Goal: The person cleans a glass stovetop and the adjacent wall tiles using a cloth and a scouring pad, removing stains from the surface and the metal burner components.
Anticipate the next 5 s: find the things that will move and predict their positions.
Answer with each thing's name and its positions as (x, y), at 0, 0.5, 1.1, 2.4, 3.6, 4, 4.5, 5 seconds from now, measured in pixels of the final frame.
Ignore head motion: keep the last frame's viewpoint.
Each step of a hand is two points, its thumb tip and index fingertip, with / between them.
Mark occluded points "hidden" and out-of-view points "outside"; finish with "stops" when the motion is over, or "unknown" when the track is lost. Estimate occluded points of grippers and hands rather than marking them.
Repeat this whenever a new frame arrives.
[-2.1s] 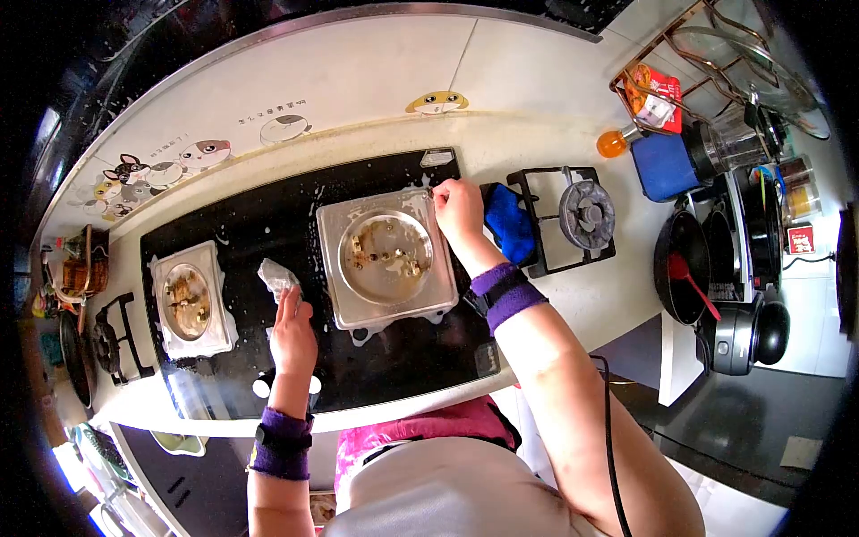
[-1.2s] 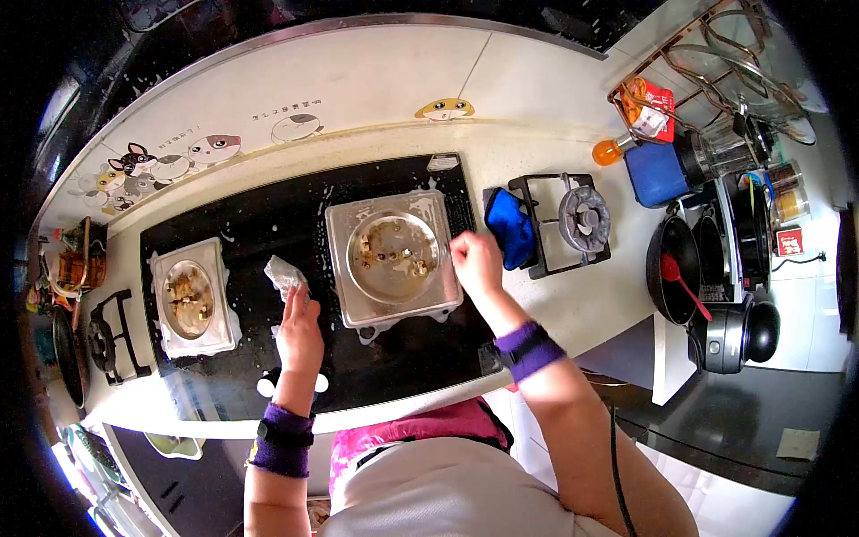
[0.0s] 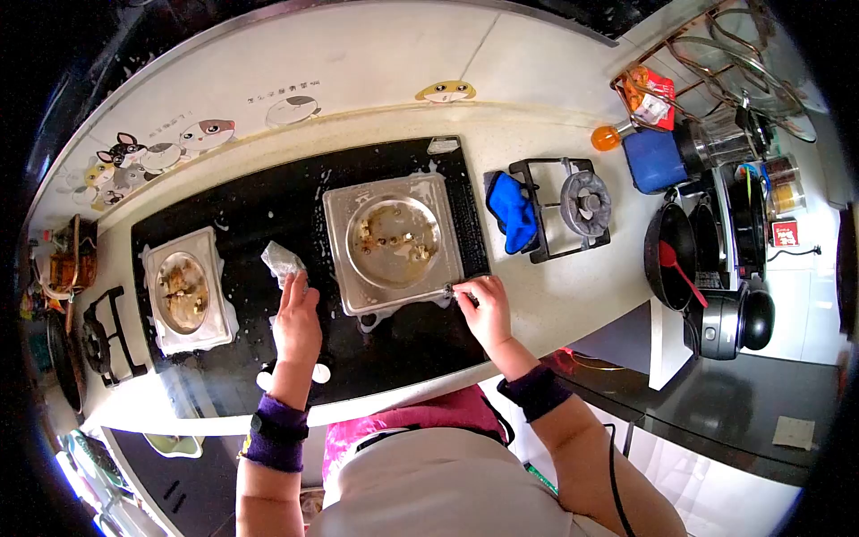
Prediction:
steel wool scouring pad: (451, 289) (435, 292) (331, 316) (328, 253) (317, 233) (327, 230) (364, 241) (359, 240)
left hand: (308, 304)/(312, 296) (308, 306)/(312, 296) (289, 322)/(290, 309) (325, 273)/(328, 257) (330, 258)/(326, 244) (339, 260)/(342, 236) (360, 258)/(368, 237) (358, 261)/(369, 243)
right hand: (461, 292)/(461, 290) (442, 295)/(442, 293) (342, 317)/(340, 316) (411, 305)/(403, 295) (426, 300)/(417, 292) stops

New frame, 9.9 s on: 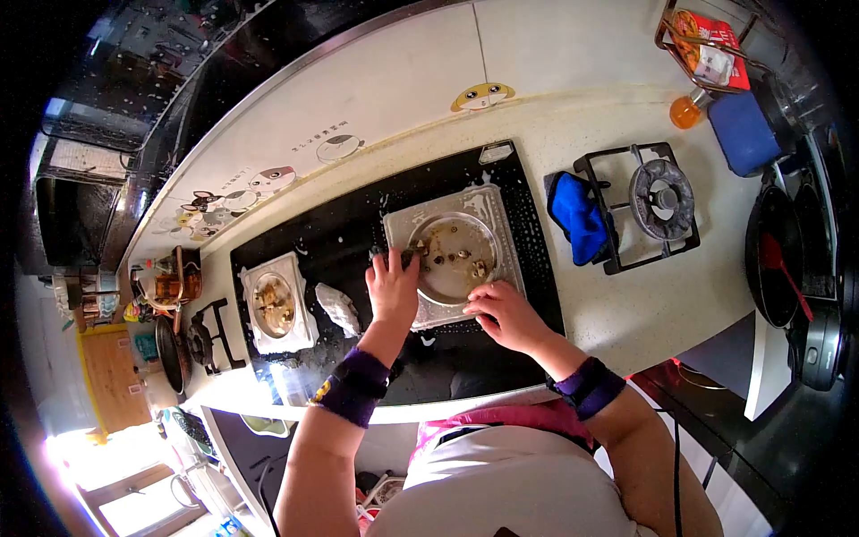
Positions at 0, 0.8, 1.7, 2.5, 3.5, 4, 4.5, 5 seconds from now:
steel wool scouring pad: (400, 256) (409, 268) (446, 268) (447, 268) (449, 279) (441, 269) (458, 294) (454, 297)
left hand: (408, 276)/(413, 257) (416, 283)/(415, 264) (452, 288)/(447, 266) (463, 286)/(453, 255) (457, 302)/(453, 270) (454, 289)/(442, 264) (460, 310)/(462, 282) (457, 312)/(460, 296)
right hand: (480, 319)/(472, 312) (479, 317)/(472, 312) (481, 316)/(473, 311) (480, 318)/(473, 314) (479, 317)/(472, 313) (479, 317)/(471, 313) (486, 316)/(478, 313) (499, 315)/(492, 309)

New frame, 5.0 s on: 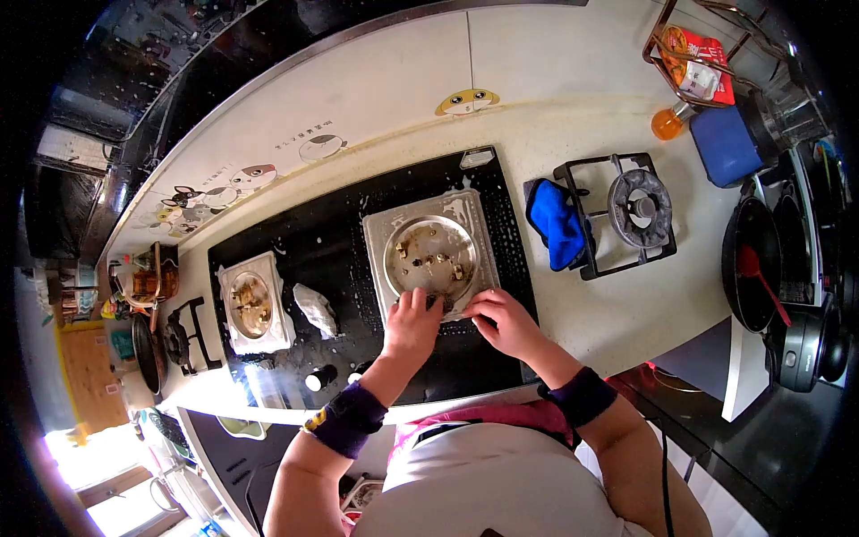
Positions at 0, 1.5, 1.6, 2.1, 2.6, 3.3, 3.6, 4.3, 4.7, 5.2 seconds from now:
steel wool scouring pad: (432, 299) (471, 269) (473, 282) (474, 255) (470, 241) (471, 271) (463, 269) (466, 257) (467, 270) (466, 246)
left hand: (434, 315)/(438, 298) (438, 332)/(441, 304) (438, 331)/(441, 302) (423, 328)/(428, 303) (416, 326)/(419, 299) stops
right hand: (476, 318)/(470, 312) (469, 273)/(471, 269) (469, 284)/(469, 280) (470, 256)/(470, 256) (465, 247)/(465, 242) (466, 281)/(468, 270) (463, 273)/(459, 266) (469, 260)/(468, 262) (472, 268)/(470, 270) (473, 251)/(470, 254)

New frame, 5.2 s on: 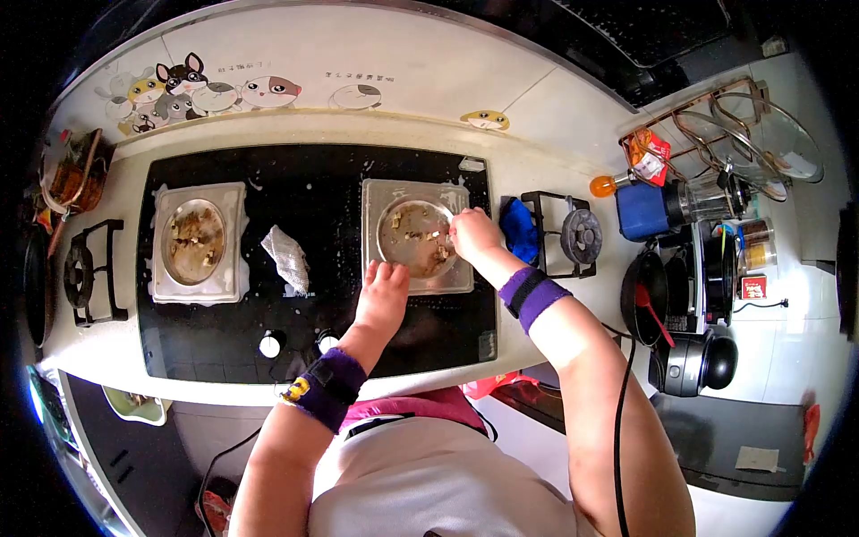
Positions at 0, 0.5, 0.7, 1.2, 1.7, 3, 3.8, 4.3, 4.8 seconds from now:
steel wool scouring pad: (452, 232) (453, 249) (448, 211) (422, 201) (409, 209) (411, 200) (420, 202) (403, 203) (426, 214)
right hand: (458, 237)/(454, 240) (459, 250)/(452, 251) (445, 213)/(446, 214) (420, 202)/(421, 201) (406, 215)/(407, 212) (410, 201)/(413, 201) (416, 200)/(422, 199) (400, 203)/(407, 201) (419, 221)/(421, 218)

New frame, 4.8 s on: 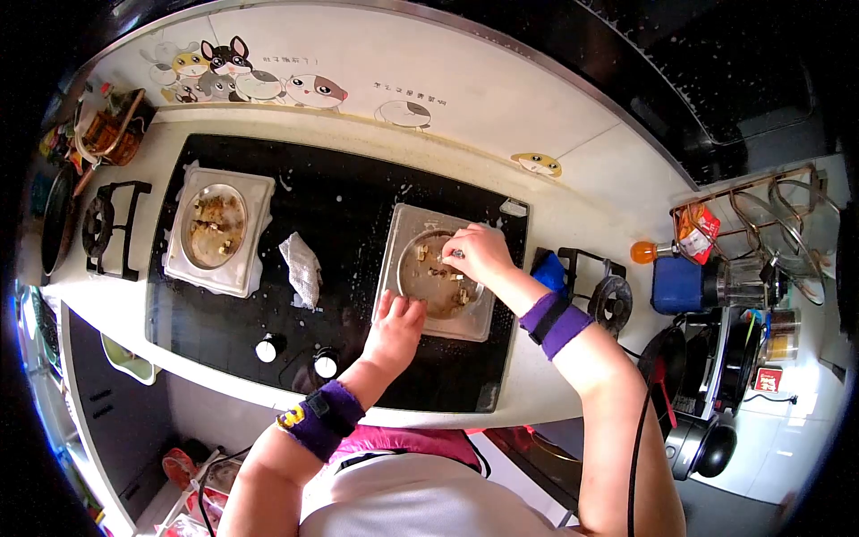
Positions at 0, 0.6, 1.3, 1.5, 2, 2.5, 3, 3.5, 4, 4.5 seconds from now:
steel wool scouring pad: (455, 254) (450, 259) (455, 253) (439, 240) (461, 246) (445, 239) (457, 240) (444, 234) (453, 240) (438, 230)
right hand: (446, 259)/(449, 257) (439, 262)/(444, 260) (445, 259)/(449, 258) (432, 245)/(435, 243) (450, 247)/(455, 247) (439, 238)/(444, 238) (453, 236)/(459, 237) (443, 232)/(447, 234) (449, 238)/(455, 239) (427, 233)/(428, 227)

